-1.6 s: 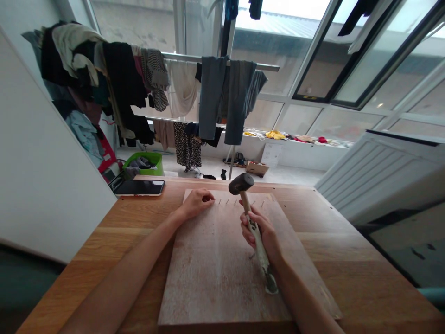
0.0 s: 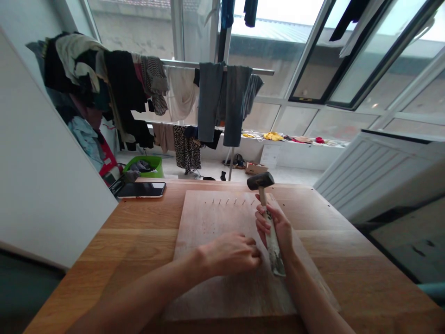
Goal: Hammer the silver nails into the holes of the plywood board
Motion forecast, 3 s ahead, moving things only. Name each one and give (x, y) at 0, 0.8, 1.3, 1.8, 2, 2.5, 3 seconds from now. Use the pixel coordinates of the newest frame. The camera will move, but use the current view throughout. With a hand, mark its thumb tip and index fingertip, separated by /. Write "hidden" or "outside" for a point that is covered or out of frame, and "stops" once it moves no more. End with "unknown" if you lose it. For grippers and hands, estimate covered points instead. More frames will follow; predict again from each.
black-headed mallet with white handle: (268, 221) (264, 221) (258, 224) (228, 228) (225, 231) (272, 255) (248, 244)
right hand: (265, 207)/(261, 197) (260, 207)/(254, 198) (253, 209)/(247, 199) (219, 215)/(216, 214) (214, 216)/(211, 214) (261, 233)/(257, 226) (292, 267)/(285, 256)

